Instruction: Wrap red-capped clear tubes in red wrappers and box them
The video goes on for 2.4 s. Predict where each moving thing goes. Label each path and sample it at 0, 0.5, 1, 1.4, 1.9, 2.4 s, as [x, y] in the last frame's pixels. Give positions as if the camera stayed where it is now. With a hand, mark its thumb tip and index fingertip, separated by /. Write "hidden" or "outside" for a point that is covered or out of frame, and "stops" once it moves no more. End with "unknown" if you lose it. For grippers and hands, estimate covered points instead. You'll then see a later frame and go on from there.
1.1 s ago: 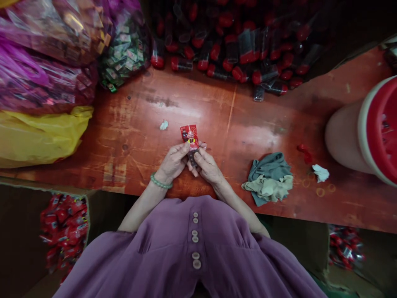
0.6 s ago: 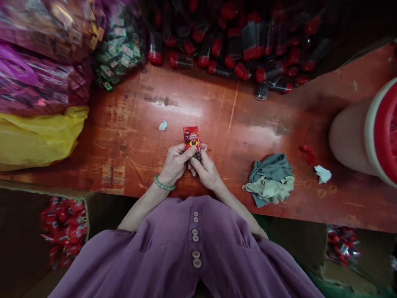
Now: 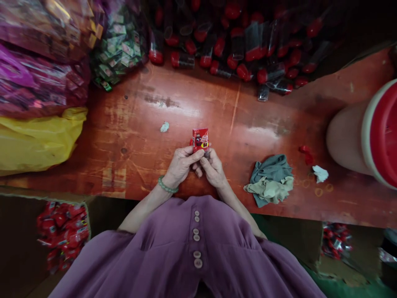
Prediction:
clear tube with red wrapper: [201, 143] [198, 143] [193, 144] [194, 148] [96, 200] hidden
left hand: [205, 152]/[206, 155] [202, 150]/[200, 156] [201, 150]/[205, 149] [204, 155]/[205, 155] [128, 192]/[134, 187] unknown
right hand: [200, 158]/[199, 156] [201, 160]/[197, 160] [199, 158]/[195, 157] [198, 161]/[196, 161] [192, 171]/[193, 170] [200, 153]/[196, 150]

